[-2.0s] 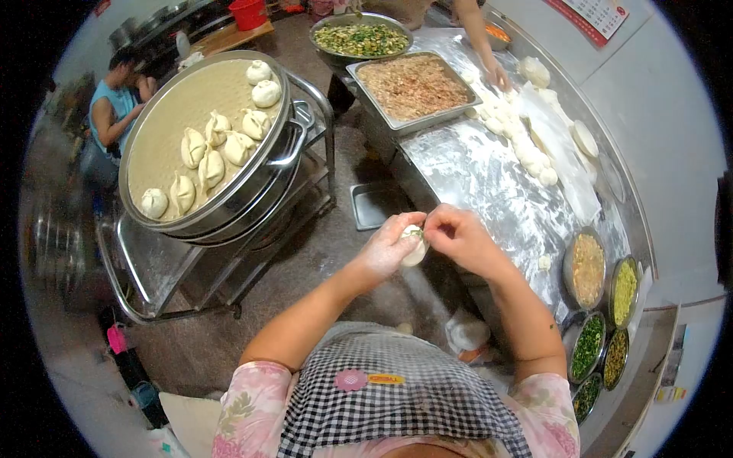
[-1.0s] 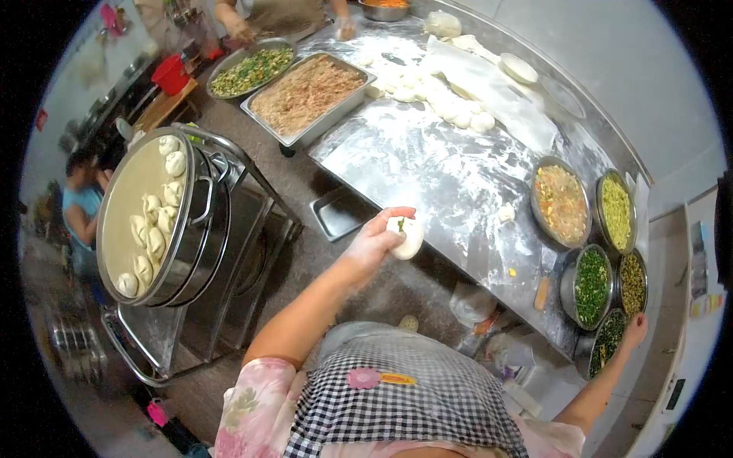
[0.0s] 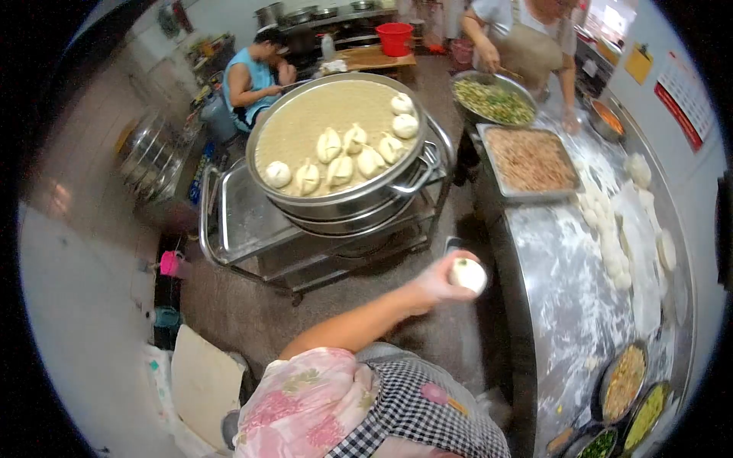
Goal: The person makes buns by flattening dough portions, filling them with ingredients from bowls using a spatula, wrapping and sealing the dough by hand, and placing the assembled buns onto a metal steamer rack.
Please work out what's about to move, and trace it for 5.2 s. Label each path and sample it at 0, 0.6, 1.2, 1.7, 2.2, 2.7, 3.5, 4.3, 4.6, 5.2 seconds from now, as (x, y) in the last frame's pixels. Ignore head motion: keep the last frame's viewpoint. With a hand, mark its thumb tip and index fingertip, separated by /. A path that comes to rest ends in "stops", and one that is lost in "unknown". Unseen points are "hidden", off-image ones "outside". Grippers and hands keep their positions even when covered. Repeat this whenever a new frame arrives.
round pleated bun with green garnish: (467, 276) (299, 147) hidden hidden hidden hidden (297, 147) stops
round white bun: (277, 174) (277, 174) (277, 174) (277, 174) (277, 174) (277, 174) (277, 174) (277, 174) (279, 168) (324, 184)
left hand: (459, 286)/(459, 247) (301, 151)/(301, 133) (319, 164)/(323, 147) (544, 332)/(550, 318) (580, 401)/(583, 388) (566, 398)/(570, 388) (306, 328)/(305, 325) (259, 247)/(255, 241) (280, 171)/(269, 157) (281, 164)/(279, 162)
right hand: (610, 446)/(615, 444) (505, 327)/(508, 322) (511, 279)/(499, 272) outside outside outside (324, 183)/(331, 185) (310, 150)/(305, 142) (463, 311)/(460, 312) (465, 376)/(464, 375)

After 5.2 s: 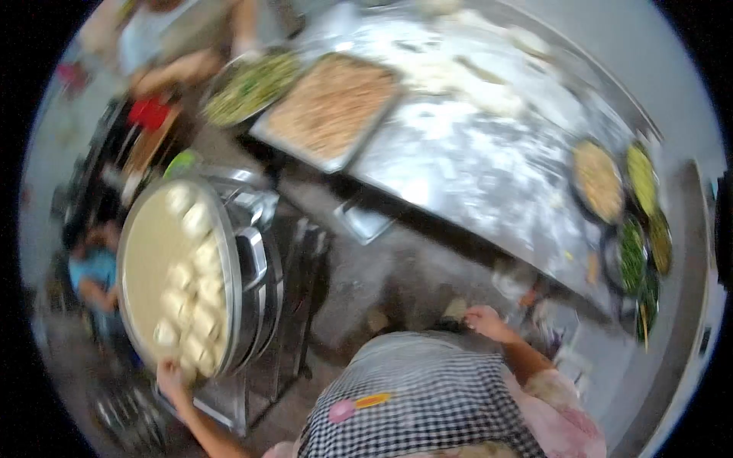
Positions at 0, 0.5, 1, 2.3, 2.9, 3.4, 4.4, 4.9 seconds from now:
round white bun: (200, 377) (224, 388) stops
dough bun with dark leafy filling: hidden hidden (517, 114) (550, 167) (592, 187) (646, 263) (644, 297) (643, 303)
left hand: (177, 361)/(174, 359) (450, 153)/(441, 138) (522, 121)/(516, 116) (557, 170)/(552, 166) (595, 193)/(591, 187) (648, 272)/(648, 268) (642, 305)/(646, 290) (640, 308)/(648, 294)
right hand: (471, 317)/(470, 315) (532, 348)/(528, 352) (548, 368)/(545, 371) (577, 193)/(584, 166) (611, 183)/(605, 188) (647, 338)/(650, 331) (648, 328)/(648, 318) (651, 336)/(652, 323)

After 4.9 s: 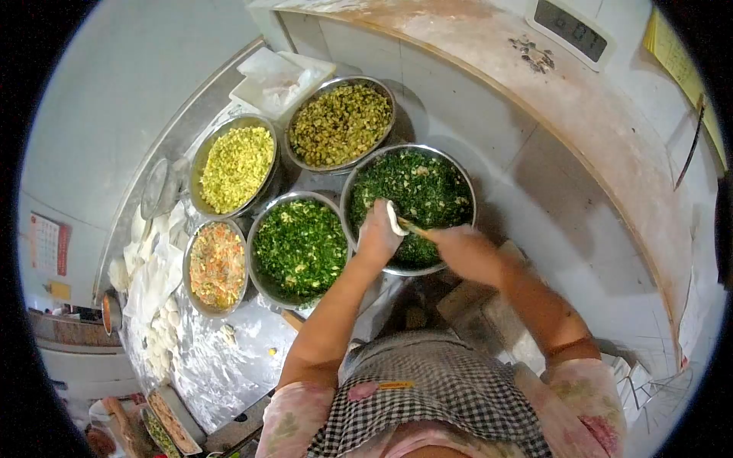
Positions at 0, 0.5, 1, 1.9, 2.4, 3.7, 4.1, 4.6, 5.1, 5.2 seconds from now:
dough bun with dark leafy filling: (394, 219) (391, 221) (376, 209) (373, 219) (354, 226) (221, 432) (229, 425) (228, 402) (296, 376) (306, 366)
flat bamboo filling spatula: (419, 231) (432, 219) (406, 216) (399, 194) (419, 211) (424, 218) stops
left hand: (400, 228)/(382, 204) (401, 238)/(381, 208) (394, 217)/(373, 189) (396, 246)/(385, 201) (372, 235)/(363, 213) (208, 426)/(216, 421) (206, 423)/(214, 405) (211, 393)/(221, 386) (277, 345)/(300, 345) (289, 339)/(310, 340)
right hand: (447, 245)/(424, 231) (448, 234)/(439, 234) (441, 227)/(423, 216) (421, 222)/(405, 204) (424, 220)/(411, 202) (200, 429)/(194, 422) (212, 413)/(216, 413) (236, 411)/(231, 401) (295, 383)/(290, 372) (307, 374)/(301, 364)

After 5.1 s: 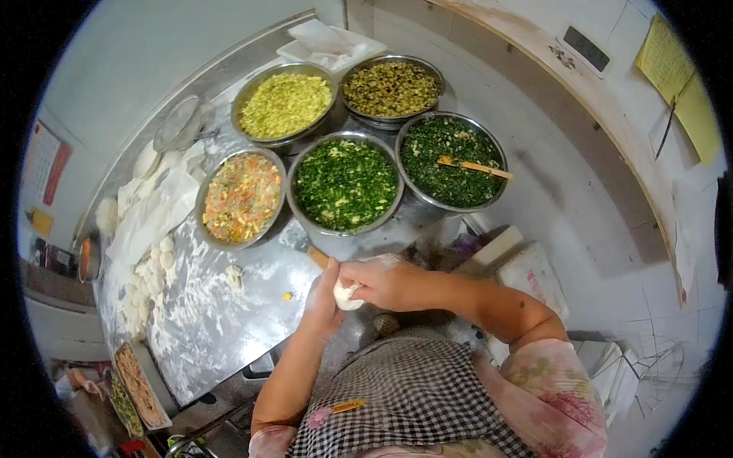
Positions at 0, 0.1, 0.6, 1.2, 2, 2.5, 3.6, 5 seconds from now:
dough bun with dark leafy filling: (347, 294) (356, 285) (347, 287) (329, 287) (228, 446) hidden hidden hidden
left hand: (326, 259)/(348, 264) (339, 255)/(358, 261) (335, 263)/(351, 269) (310, 267)/(327, 266) (212, 436)/(216, 432) outside (229, 415)/(224, 398) (204, 334)/(202, 330)
right hand: (353, 295)/(347, 283) (364, 288)/(357, 277) (460, 152)/(462, 154) (429, 142)/(435, 145) (217, 450)/(215, 446) unknown

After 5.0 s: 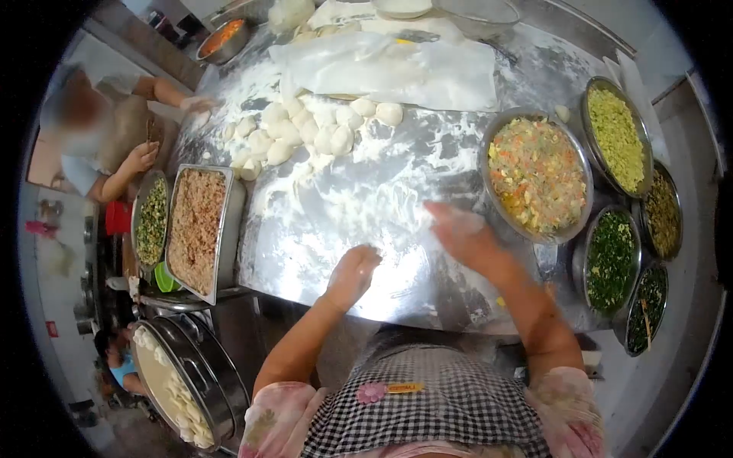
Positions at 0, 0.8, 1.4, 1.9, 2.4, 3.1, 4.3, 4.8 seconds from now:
dough bun with chopped bean filling: hidden (369, 265) (395, 318) (405, 302) (415, 286) (538, 303) (609, 285) (594, 260)
flat bamboo filling spatula: (647, 323) (647, 323) (647, 323) (647, 323) (647, 323) (648, 321) (633, 353) (679, 266)
left hand: (377, 263)/(378, 257) (368, 263)/(355, 257) (411, 318)/(418, 305) (400, 282)/(396, 246) (406, 271)/(406, 267) (550, 313)/(549, 304) (612, 307)/(612, 296) (605, 262)/(603, 256)
right hand: (437, 232)/(429, 217) (431, 287)/(431, 284) (416, 301)/(418, 294) (477, 269)/(479, 264) (430, 287)/(429, 278) (650, 335)/(653, 335) (622, 383)/(633, 364) (682, 287)/(682, 280)

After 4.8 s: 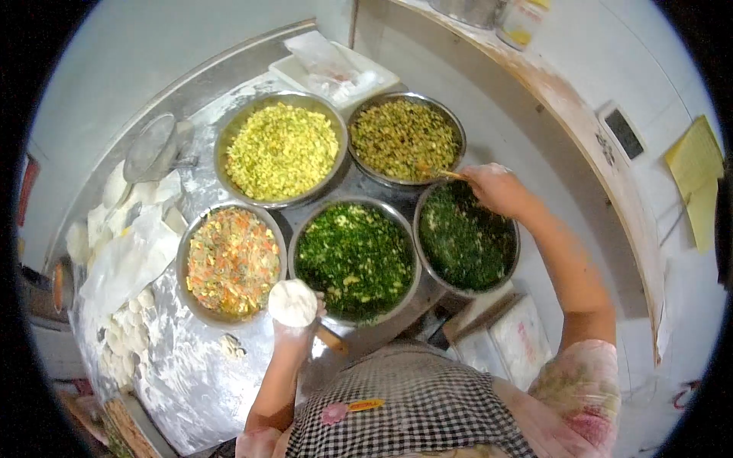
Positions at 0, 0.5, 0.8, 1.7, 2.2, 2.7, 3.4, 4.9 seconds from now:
dough bun with chopped bean filling: (292, 303) (309, 256) (374, 153) (395, 148) (391, 147) (398, 153) (381, 143) (386, 149)
flat bamboo filling spatula: (447, 174) (438, 136) (402, 149) (430, 143) (433, 134) (426, 151) (413, 135) (425, 119)
left hand: (309, 292)/(309, 285) (318, 243)/(318, 237) (387, 148)/(385, 147) (402, 148)/(394, 140) (402, 156)/(384, 136) (405, 162)/(389, 134) (390, 147)/(379, 125) (403, 149)/(390, 125)
right hand: (477, 185)/(469, 179) (451, 146)/(448, 146) (423, 163)/(415, 161) (448, 160)/(439, 157) (441, 154)/(432, 150) (437, 163)/(428, 160) (439, 152)/(431, 140) (406, 155)/(402, 132)

